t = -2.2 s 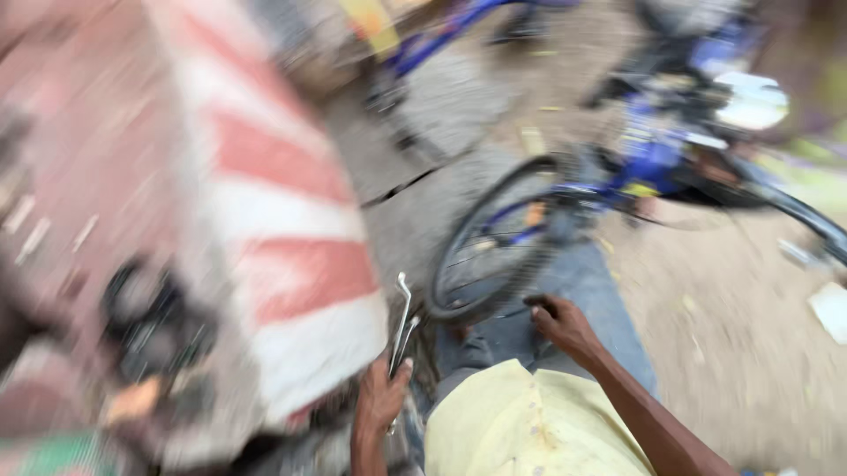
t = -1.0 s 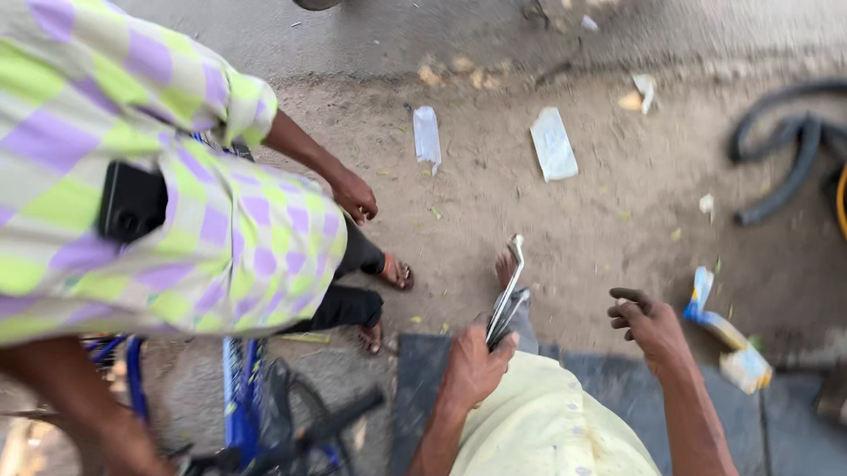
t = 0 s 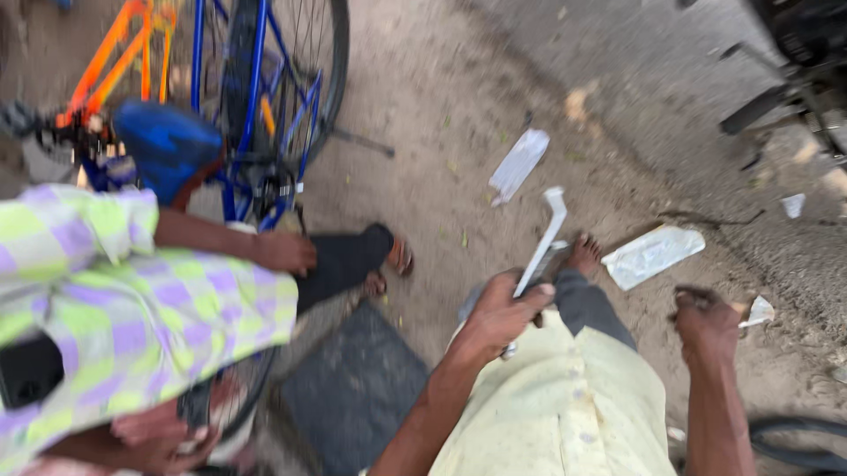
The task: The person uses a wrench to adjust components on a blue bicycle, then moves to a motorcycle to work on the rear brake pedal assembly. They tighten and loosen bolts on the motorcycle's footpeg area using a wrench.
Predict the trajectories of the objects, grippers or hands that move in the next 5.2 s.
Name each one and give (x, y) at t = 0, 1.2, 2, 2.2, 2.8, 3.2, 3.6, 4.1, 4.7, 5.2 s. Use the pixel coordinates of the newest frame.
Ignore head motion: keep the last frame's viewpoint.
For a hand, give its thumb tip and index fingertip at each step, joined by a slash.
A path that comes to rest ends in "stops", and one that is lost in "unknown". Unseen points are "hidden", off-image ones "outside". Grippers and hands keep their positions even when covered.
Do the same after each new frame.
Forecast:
silver offset ring spanner: (532, 267) (487, 99) outside outside outside outside outside outside outside outside
dark combination wrench: (540, 271) (495, 102) outside outside outside outside outside outside outside outside
left hand: (554, 289)/(550, 295) (500, 108)/(484, 91) outside outside outside outside outside outside outside outside
right hand: (683, 299)/(683, 292) (550, 120)/(541, 128) outside outside outside outside outside outside outside outside

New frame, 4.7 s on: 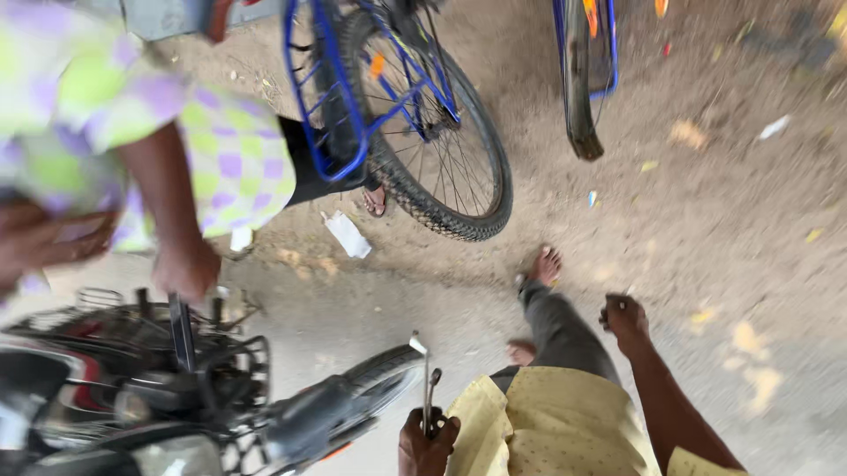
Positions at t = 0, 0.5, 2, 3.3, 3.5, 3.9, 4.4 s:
silver offset ring spanner: (426, 397) outside (223, 348) (157, 319) (124, 304) (151, 292) (163, 280)
dark combination wrench: (433, 397) outside hidden (157, 317) (124, 300) (148, 289) (161, 277)
folded banknote: hidden hidden (358, 261) (171, 181) (185, 147) (183, 137) hidden
left hand: (455, 421)/(440, 420) outside (226, 353)/(235, 356) (147, 313)/(159, 318) (114, 295)/(128, 297) (140, 281)/(152, 283) (145, 274)/(151, 270)
right hand: (601, 286)/(597, 284) (490, 208)/(482, 210) (342, 201)/(347, 233) (165, 174)/(164, 175) (177, 143)/(183, 147) (180, 147)/(188, 144) (83, 131)/(97, 130)

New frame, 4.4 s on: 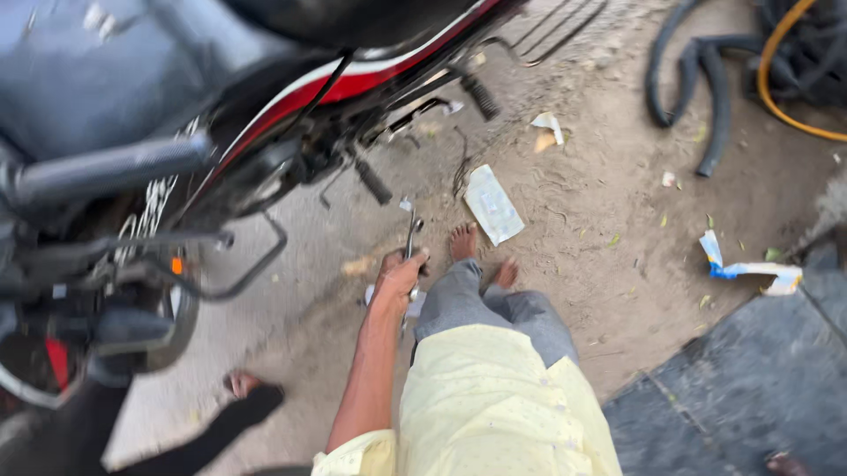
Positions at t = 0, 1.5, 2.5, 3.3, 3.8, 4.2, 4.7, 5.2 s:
silver offset ring spanner: (409, 249) (433, 277) (387, 187) (389, 203) stops
dark combination wrench: (416, 249) (441, 278) (409, 194) (405, 196) (405, 196) (405, 196) (408, 189) (387, 176)
left hand: (430, 248)/(430, 254) (454, 276)/(457, 284) (389, 179)/(391, 178) (394, 159)/(391, 157) (370, 145)/(368, 140) (335, 161)/(347, 150) (327, 162)/(340, 150) (343, 157)/(344, 150)
right hand: (596, 420)/(595, 405) (555, 335)/(524, 321) (443, 181)/(438, 171) (413, 116)/(419, 106) (412, 116)/(424, 101) (453, 126)/(457, 119) (404, 183)/(409, 172) (385, 168)/(384, 169)

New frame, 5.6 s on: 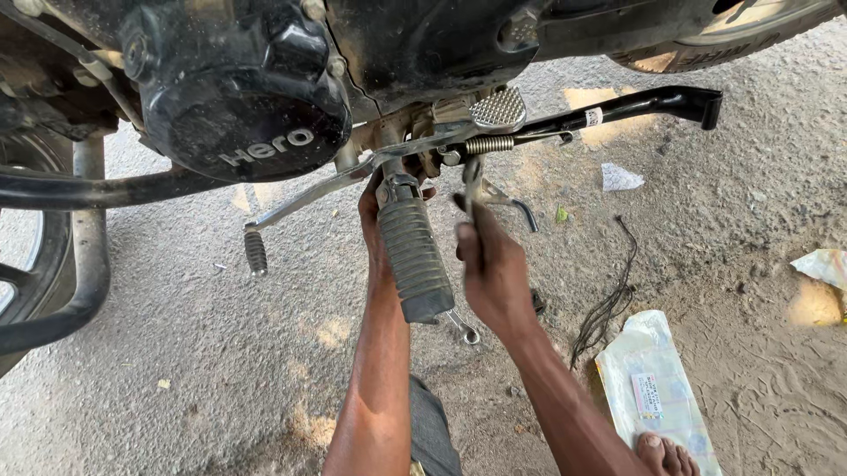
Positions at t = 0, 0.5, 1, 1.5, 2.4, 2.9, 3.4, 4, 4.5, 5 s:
silver offset ring spanner: (453, 317) (453, 317) (453, 317) (453, 317) (457, 234) (434, 240) (444, 247) (460, 246) (470, 246) (474, 243)
dark combination wrench: (475, 218) (535, 305) (529, 288) (508, 278) (524, 282) stops
left hand: (399, 180)/(404, 166) (412, 195)/(397, 175) (411, 185)/(410, 167) (353, 195)/(364, 183) (393, 175)/(406, 160) (409, 180)/(408, 177) (439, 173)/(419, 152) (432, 171)/(417, 158) (436, 171)/(430, 162) (437, 174)/(425, 154)
right hand: (466, 224)/(460, 199) (522, 263)/(508, 275) (515, 271)/(503, 275) (514, 273)/(512, 274) (457, 247)/(444, 274) (435, 248)/(407, 282) (451, 262)/(433, 281) (477, 280)/(470, 299) (485, 260)/(481, 308) (482, 263)/(486, 306)

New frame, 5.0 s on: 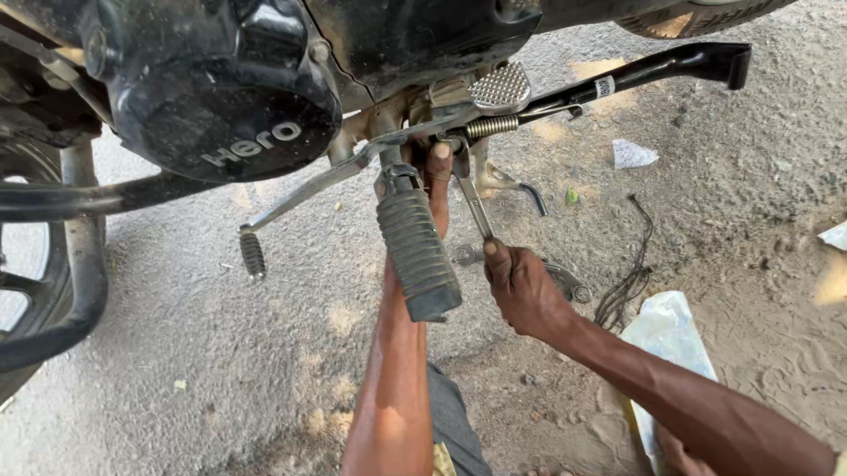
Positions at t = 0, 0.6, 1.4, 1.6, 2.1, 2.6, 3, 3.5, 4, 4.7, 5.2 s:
silver offset ring spanner: (484, 227) (488, 224) (478, 222) (475, 222) (484, 216) (459, 287) (384, 227) hidden hidden hidden hidden
black motorcycle side stand: (602, 87) (602, 87) (602, 87) (602, 87) (602, 87) (602, 87) (586, 84) (588, 88) (592, 89) (584, 100) (581, 92)
left hand: (443, 157)/(429, 137) (460, 181)/(479, 182) (466, 203)/(495, 232) (467, 204)/(496, 233) (473, 201)/(508, 228) (438, 201)/(444, 197) (401, 146)/(414, 156) (426, 153)/(430, 154) (435, 160)/(441, 171) (434, 202)/(432, 217) (419, 189)/(418, 194)
right hand: (494, 248)/(500, 291) (505, 252)/(504, 276) (504, 285)/(510, 277) (507, 274)/(511, 291) (519, 267)/(524, 293) (503, 295)/(489, 282) (591, 87)/(617, 71) (595, 81)/(616, 82) (589, 89)/(610, 83) (602, 121)/(642, 108) (602, 105)/(611, 88)

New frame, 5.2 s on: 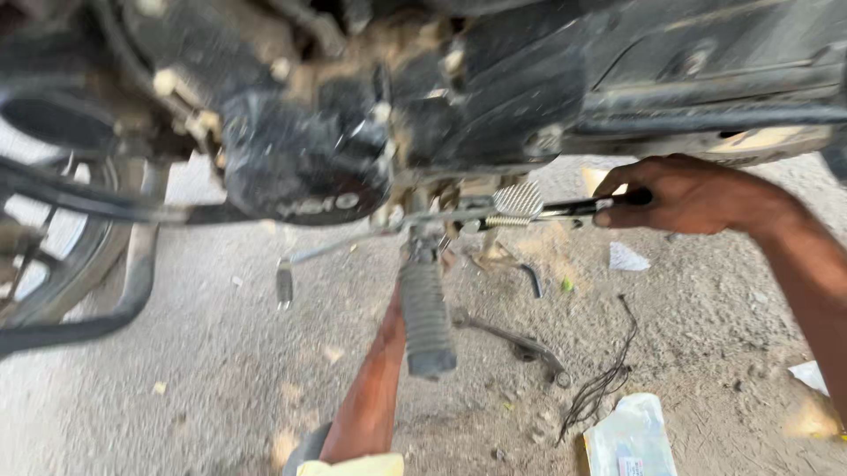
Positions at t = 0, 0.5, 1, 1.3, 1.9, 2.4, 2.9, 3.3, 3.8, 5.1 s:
silver offset ring spanner: hidden hidden hidden hidden (459, 270) (465, 276) (396, 309) (646, 309) (733, 279) (526, 217)
black motorcycle side stand: (589, 205) (607, 205) (607, 205) (607, 205) (607, 205) (607, 205) (607, 205) (614, 201) (560, 251) (417, 302)
left hand: (433, 253)/(430, 256) (425, 241)/(423, 239) (365, 237)/(360, 232) (331, 245)/(333, 237) (408, 247)/(394, 237) (412, 247)/(401, 239) (463, 289)/(443, 272) (668, 174)/(677, 176) (619, 237)/(626, 246) (457, 321)/(449, 331)
right hand: (604, 221)/(615, 207) (462, 246)/(461, 234) (451, 249)/(448, 257) (452, 242)/(442, 250) (472, 234)/(469, 246) (474, 237)/(474, 249) (460, 270)/(460, 268) (603, 299)/(610, 307) (725, 292)/(706, 296) (558, 244)/(511, 215)

